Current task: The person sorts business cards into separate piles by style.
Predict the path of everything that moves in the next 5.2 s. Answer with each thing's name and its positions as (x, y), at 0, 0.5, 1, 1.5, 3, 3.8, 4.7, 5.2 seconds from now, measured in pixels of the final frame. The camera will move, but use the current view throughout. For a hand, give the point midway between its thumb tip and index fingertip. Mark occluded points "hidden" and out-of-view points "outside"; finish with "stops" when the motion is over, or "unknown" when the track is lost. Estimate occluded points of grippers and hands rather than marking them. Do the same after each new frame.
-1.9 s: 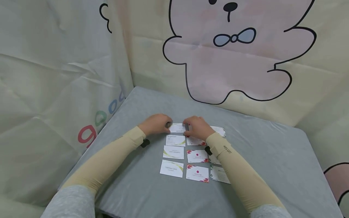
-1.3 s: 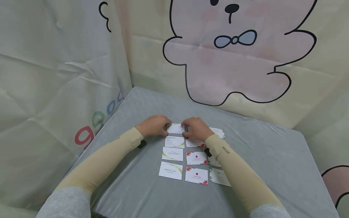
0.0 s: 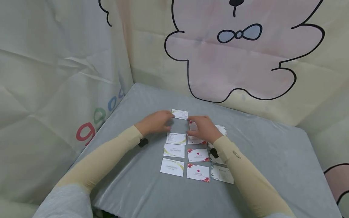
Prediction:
white business card with yellow-green curves: (176, 139) (176, 139) (177, 138) (178, 126) (180, 116) stops
left hand: (174, 123) (173, 139) (173, 140) (175, 126) (177, 114) (171, 121) (172, 151) (171, 149)
right hand: (188, 127) (186, 141) (186, 142) (188, 130) (187, 118) (187, 123) (185, 152) (185, 151)

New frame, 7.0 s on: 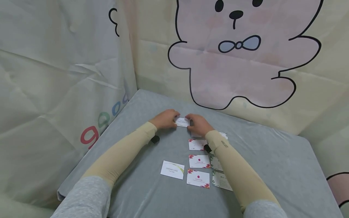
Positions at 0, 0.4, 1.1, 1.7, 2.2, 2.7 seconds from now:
white business card with yellow-green curves: (172, 170) (172, 170) (172, 170) (172, 167) (173, 166) (176, 151)
left hand: (180, 120) (181, 121) (173, 136) (169, 167) (169, 166) (173, 151)
right hand: (189, 123) (188, 123) (188, 143) (181, 170) (181, 169) (184, 152)

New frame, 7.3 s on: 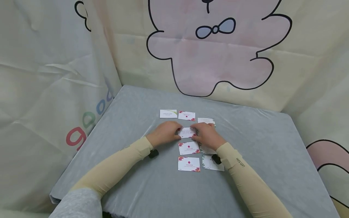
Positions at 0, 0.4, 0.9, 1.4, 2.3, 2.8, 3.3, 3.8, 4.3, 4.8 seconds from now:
business card with red flowers: (187, 132) (186, 131) (186, 118) (186, 116) (187, 115) (187, 115) (187, 115) (187, 115) hidden hidden
business card with red flowers: (189, 148) (189, 148) (189, 148) (189, 148) (189, 148) (189, 147) (188, 145) (187, 136) (187, 116) (187, 115)
left hand: (183, 135) (182, 132) (184, 119) (184, 115) (186, 119) (187, 149) (184, 146) (183, 135) (185, 116) (185, 114)
right hand: (194, 133) (193, 132) (193, 120) (193, 116) (195, 122) (196, 147) (196, 146) (195, 137) (194, 117) (194, 116)

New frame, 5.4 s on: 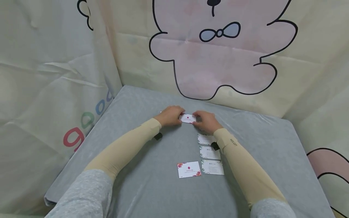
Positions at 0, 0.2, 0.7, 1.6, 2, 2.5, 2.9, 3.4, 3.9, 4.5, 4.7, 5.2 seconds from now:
business card with red flowers: (189, 170) (189, 170) (189, 170) (189, 162) (187, 149) (189, 120) (188, 119) (188, 119) hidden hidden hidden (203, 121)
left hand: (186, 117) (186, 119) (184, 160) (183, 163) (182, 149) (183, 121) (185, 118) (185, 118) (204, 125) (206, 122) (206, 121) (209, 136)
right hand: (195, 119) (197, 122) (198, 156) (195, 163) (194, 149) (194, 121) (195, 119) (195, 120) (213, 126) (216, 125) (215, 124) (219, 137)

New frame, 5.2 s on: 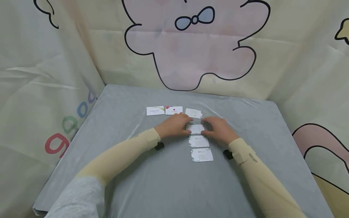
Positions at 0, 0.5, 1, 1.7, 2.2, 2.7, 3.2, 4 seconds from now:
business card with green leaves: (196, 129) (196, 129) (195, 129) (194, 116) stops
left hand: (193, 126) (193, 130) (192, 129) (192, 115) (192, 113) (192, 113) (192, 114) (193, 140)
right hand: (204, 126) (205, 130) (204, 129) (202, 117) (201, 115) (202, 114) (204, 117) (203, 141)

